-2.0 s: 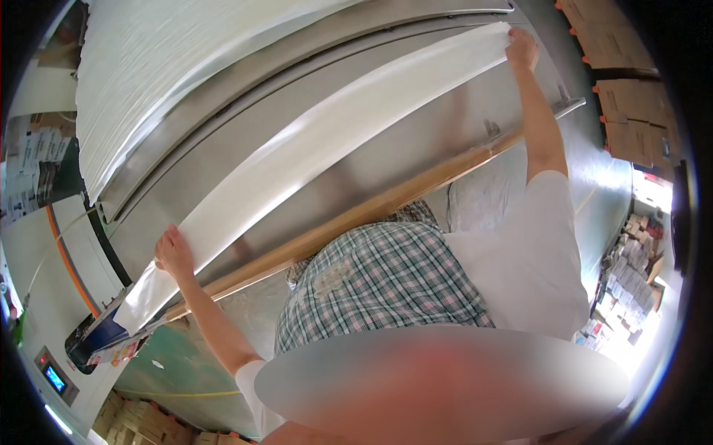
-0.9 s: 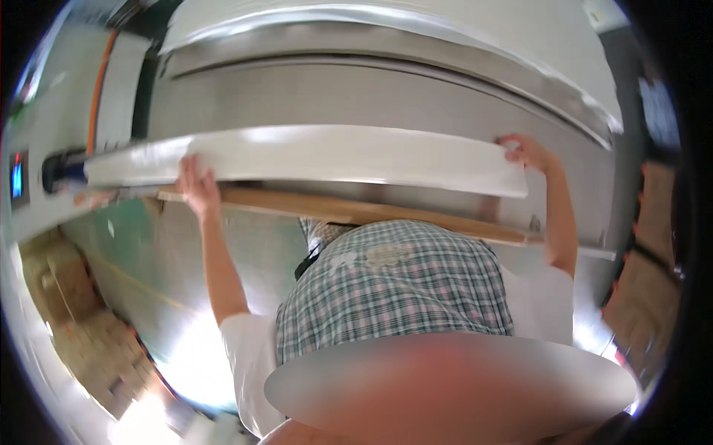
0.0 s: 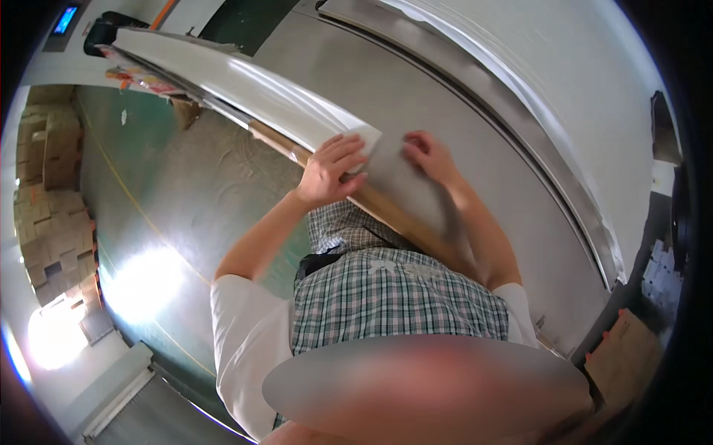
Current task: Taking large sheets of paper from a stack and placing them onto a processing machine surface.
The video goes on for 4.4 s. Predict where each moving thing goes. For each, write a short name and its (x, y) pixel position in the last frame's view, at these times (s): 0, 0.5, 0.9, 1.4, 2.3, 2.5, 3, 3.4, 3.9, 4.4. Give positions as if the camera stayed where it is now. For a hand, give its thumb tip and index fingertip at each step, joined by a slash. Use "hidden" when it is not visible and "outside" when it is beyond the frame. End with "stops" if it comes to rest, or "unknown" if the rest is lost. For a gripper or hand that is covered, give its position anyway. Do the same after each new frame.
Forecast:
long white folded paper bundle: (217, 78) (143, 3) (143, 3) (143, 3) (143, 3) (143, 3) hidden hidden hidden hidden
long white folded paper bundle: hidden hidden hidden (479, 50) (494, 66) (512, 83) (546, 124) (562, 152) (565, 153) (576, 179)
left hand: (360, 171)/(363, 154) outside outside outside (418, 37)/(433, 8) (420, 34)/(437, 6) (381, 19)/outside (343, 18)/outside (348, 8)/outside outside
right hand: (414, 144)/(412, 142) (512, 142)/(501, 143) (516, 146)/(505, 150) (512, 142)/(502, 147) (498, 50)/(502, 55) (541, 91)/(545, 95) (585, 178)/(595, 164) (610, 262)/(620, 236) (615, 255)/(626, 246) (620, 306)/(633, 299)

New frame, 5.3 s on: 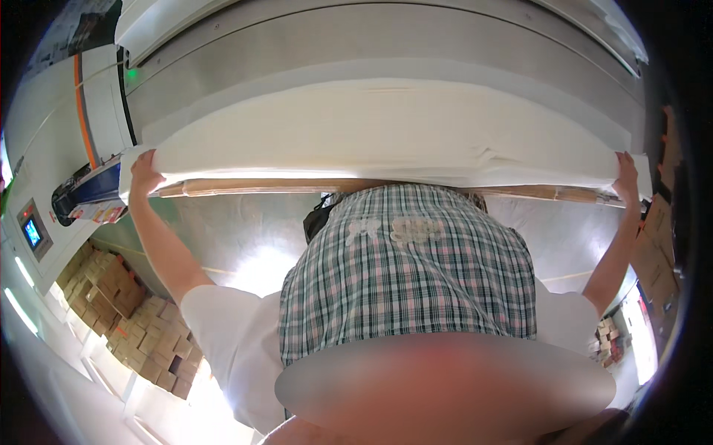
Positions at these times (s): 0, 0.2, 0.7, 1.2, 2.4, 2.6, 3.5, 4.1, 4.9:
long white folded paper bundle: (390, 131) (377, 92) (341, 76) (306, 89) (222, 99) (232, 97) (241, 98) (335, 93) (402, 59)
left hand: (160, 179)/(153, 150) (160, 139)/(166, 117) (191, 110)/(192, 95) (197, 105)/(191, 100) (139, 101)/(144, 99) (163, 93)/(165, 98) (160, 99)/(163, 99) (157, 132)/(155, 125) (224, 95)/(211, 91)
right hand: (620, 169)/(616, 146) (618, 144)/(605, 119) (595, 81)/(592, 70) (340, 75)/(327, 58) (176, 150)/(166, 151) (174, 153)/(167, 153) (213, 116)/(189, 116) (528, 78)/(526, 59) (638, 121)/(637, 119)

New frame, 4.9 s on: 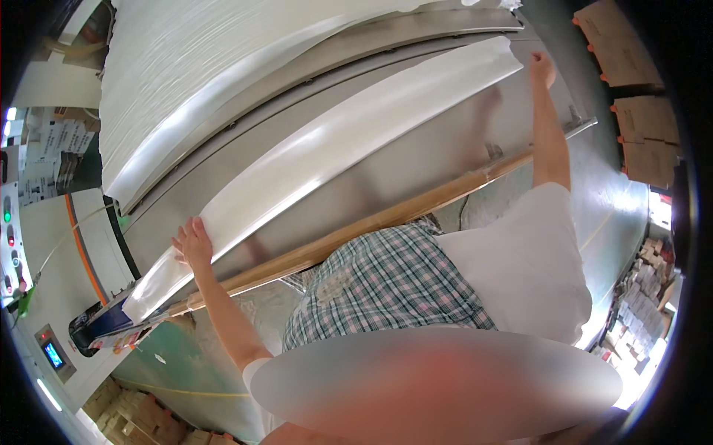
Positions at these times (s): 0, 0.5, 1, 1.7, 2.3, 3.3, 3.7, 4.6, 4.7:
long white folded paper bundle: (323, 145) (320, 155) (315, 159) (310, 162) (264, 212) (170, 277) (76, 320) stops
left hand: (198, 220)/(188, 219) (200, 222)/(190, 221) (197, 223)/(188, 221) (199, 224)/(189, 223) (189, 244)/(176, 242) (200, 273)/(193, 267) (137, 377)/(127, 370) (101, 171)/(105, 167) (102, 170)/(109, 162)
right hand: (532, 54)/(531, 53) (488, 41)/(495, 36) (468, 81)/(460, 70) (489, 51)/(490, 43) (475, 56)/(475, 55) (241, 229)/(246, 215) (264, 130)/(267, 133) (262, 143)/(268, 142) (263, 143)/(269, 143)

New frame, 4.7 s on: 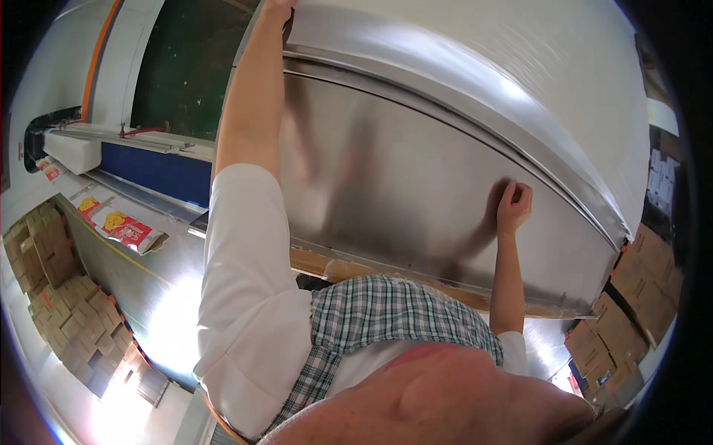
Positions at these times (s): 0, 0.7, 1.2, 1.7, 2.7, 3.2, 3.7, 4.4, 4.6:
long white folded paper bundle: hidden hidden (516, 80) (516, 95) (567, 141) (570, 153) (583, 219) (510, 267) (513, 254)
left hand: outside outside (423, 44)/(411, 6) (405, 62)/(418, 16) (282, 41)/outside (273, 29)/outside (260, 72)/(263, 29) (262, 222)/(265, 185) (262, 199)/(269, 158)
right hand: (512, 180)/(514, 183) (511, 175)/(512, 178) (514, 159)/(514, 160) (466, 33)/(467, 33) (618, 221)/(627, 199) (624, 216)/(632, 208) (625, 261)/(635, 253) (584, 287)/(590, 274) (594, 275)/(593, 257)

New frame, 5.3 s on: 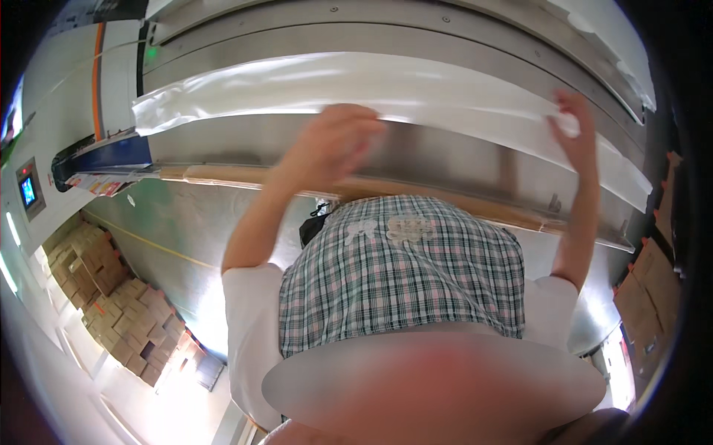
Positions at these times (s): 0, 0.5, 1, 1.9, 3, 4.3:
long white folded paper bundle: (407, 91) (322, 83) (256, 98) (355, 98) (376, 119) (64, 169)
left hand: (355, 140)/(363, 121) (207, 104)/(201, 94) (132, 114)/(127, 113) (158, 123)/(157, 124) (168, 145)/(156, 137) (163, 113)/(162, 106)
right hand: (555, 116)/(557, 93) (445, 100)/(444, 95) (417, 96)/(412, 86) (529, 115)/(529, 100) (576, 115)/(574, 105) (356, 24)/(365, 23)

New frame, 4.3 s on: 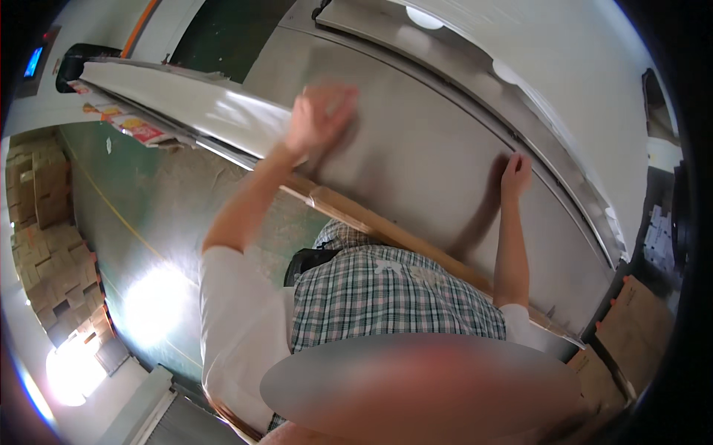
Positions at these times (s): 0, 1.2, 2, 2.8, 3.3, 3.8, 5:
long white folded paper bundle: hidden (498, 59) (530, 92) (565, 159) (576, 178) (570, 200) (514, 224)
left hand: (349, 101)/(354, 92) outside (424, 52)/(442, 20) (298, 33)/outside (295, 24)/outside (321, 17)/outside (322, 96)/(334, 92)
right hand: (513, 153)/(514, 153) (513, 158)/(514, 161) (462, 34)/(468, 30) (610, 249)/(619, 219) (621, 256)/(630, 248) (612, 282)/(624, 273) (591, 300)/(589, 283)

